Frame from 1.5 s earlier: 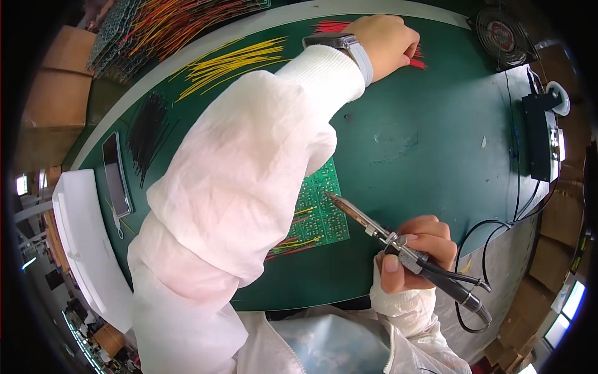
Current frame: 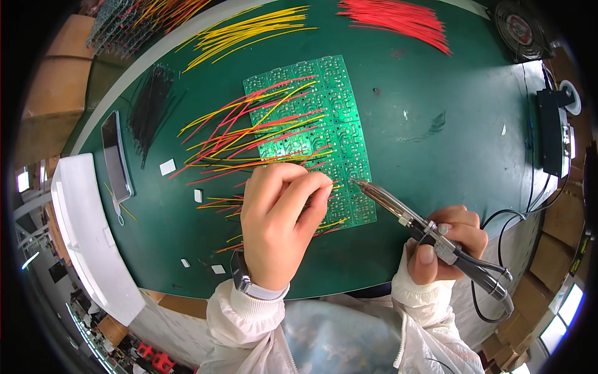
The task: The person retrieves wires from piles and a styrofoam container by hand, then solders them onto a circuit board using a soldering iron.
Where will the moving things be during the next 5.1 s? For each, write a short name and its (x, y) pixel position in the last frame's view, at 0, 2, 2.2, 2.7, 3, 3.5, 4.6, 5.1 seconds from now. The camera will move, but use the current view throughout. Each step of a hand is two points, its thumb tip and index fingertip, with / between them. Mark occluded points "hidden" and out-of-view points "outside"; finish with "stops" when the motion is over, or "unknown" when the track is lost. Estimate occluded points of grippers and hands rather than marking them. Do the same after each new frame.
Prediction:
soldering iron with solder feeder: (432, 237) (425, 246) (424, 245) (421, 245) (424, 246) (417, 260) (437, 258) (433, 256)
long red wire: (329, 185) (338, 182) (337, 182) (338, 181) (276, 200) stops
long red wire: hidden hidden hidden hidden hidden hidden (320, 203) (336, 210)
left hand: (318, 189)/(318, 182) (322, 188)/(327, 181) (321, 188)/(326, 181) (322, 189)/(327, 182) (318, 186)/(316, 166) (451, 41)/(447, 41) (315, 208)/(318, 199) (326, 222)/(328, 211)
right hand: (412, 247)/(449, 229) (404, 249)/(438, 239) (403, 248)/(438, 238) (401, 248)/(437, 238) (407, 254)/(444, 241) (397, 257)/(430, 247) (416, 266)/(449, 248) (417, 265)/(448, 246)

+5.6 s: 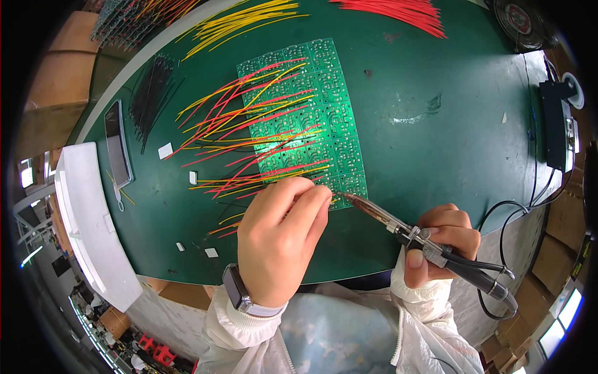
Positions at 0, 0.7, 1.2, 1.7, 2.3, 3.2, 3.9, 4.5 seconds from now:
soldering iron with solder feeder: (423, 243) (422, 243) (420, 243) (424, 247) (432, 241) (448, 182) (445, 170) (444, 171)
long red wire: (332, 195) (333, 195) (333, 195) (336, 195) (337, 195) (297, 210) stops
right hand: (404, 252)/(435, 233) (404, 251)/(435, 233) (403, 251)/(434, 232) (402, 255)/(436, 237) (415, 252)/(450, 232) (444, 191)/(464, 182) (435, 174)/(452, 166) (435, 176)/(450, 168)

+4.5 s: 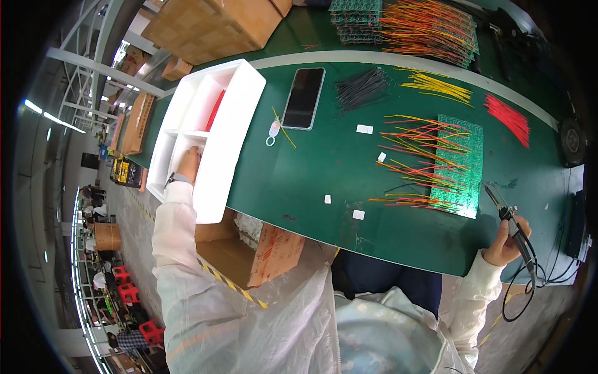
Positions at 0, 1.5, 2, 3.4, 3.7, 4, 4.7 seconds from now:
thin white plastic strip: hidden (176, 107) (195, 104) (291, 62) stops
left hand: (199, 155)/(197, 149) (168, 100)/(172, 101) (198, 103)/(202, 102) (253, 71)/(248, 63) (174, 149)/(173, 144) (201, 160)/(205, 152) (205, 154)/(208, 149)

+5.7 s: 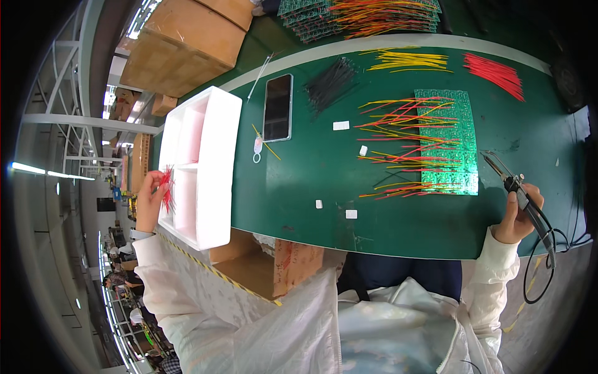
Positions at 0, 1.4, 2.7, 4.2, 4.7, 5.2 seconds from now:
soldering iron with solder feeder: (517, 189) (518, 193) (516, 137) (508, 137) stops
bunch of short red wires: (166, 189) (274, 182) (296, 173) stops
left hand: (168, 186)/(166, 178) (297, 204)/(296, 198) (448, 109)/(451, 104) stops
right hand: (513, 193)/(522, 189) (513, 194)/(524, 190) (508, 137)/(525, 137) (500, 141)/(517, 135) stops

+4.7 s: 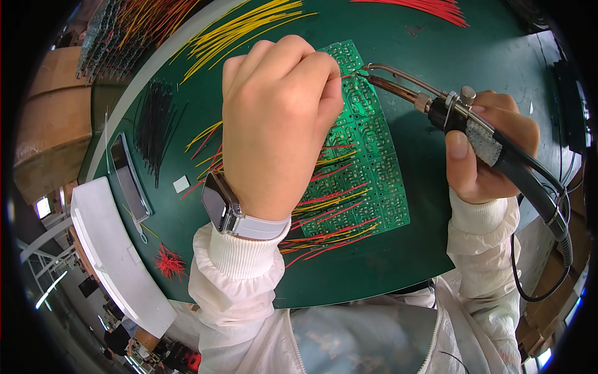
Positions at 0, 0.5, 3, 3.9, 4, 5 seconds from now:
soldering iron with solder feeder: (462, 121) (464, 120) (487, 147) (474, 156) (474, 157) (476, 163)
short red wire: hidden hidden (366, 107) (362, 113) (362, 114) (354, 115)
right hand: (447, 136)/(483, 107) (447, 137)/(484, 108) (479, 159)/(502, 142) (453, 172)/(493, 143) (453, 173)/(492, 144) (466, 177)/(500, 146)

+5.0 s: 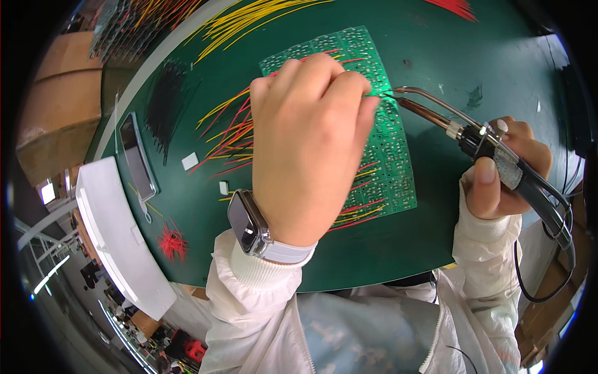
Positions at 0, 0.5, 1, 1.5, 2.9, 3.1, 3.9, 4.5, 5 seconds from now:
soldering iron with solder feeder: (486, 150) (491, 146) (495, 159) (493, 186) (484, 192) (482, 193) (496, 189) (500, 184) (494, 218)
short red wire: hidden (170, 222) (209, 195) (389, 135) hidden hidden (384, 138) stops
left hand: (357, 105)/(360, 92) (173, 227)/(169, 228) (204, 205)/(202, 200) (366, 141)/(374, 137) unknown
right hand: (476, 162)/(509, 137) (481, 158)/(509, 136) (485, 169)/(509, 150) (482, 198)/(512, 177) (472, 205)/(501, 185) (470, 208)/(499, 187) (483, 204)/(513, 183) (492, 198)/(514, 174) (484, 235)/(513, 213)

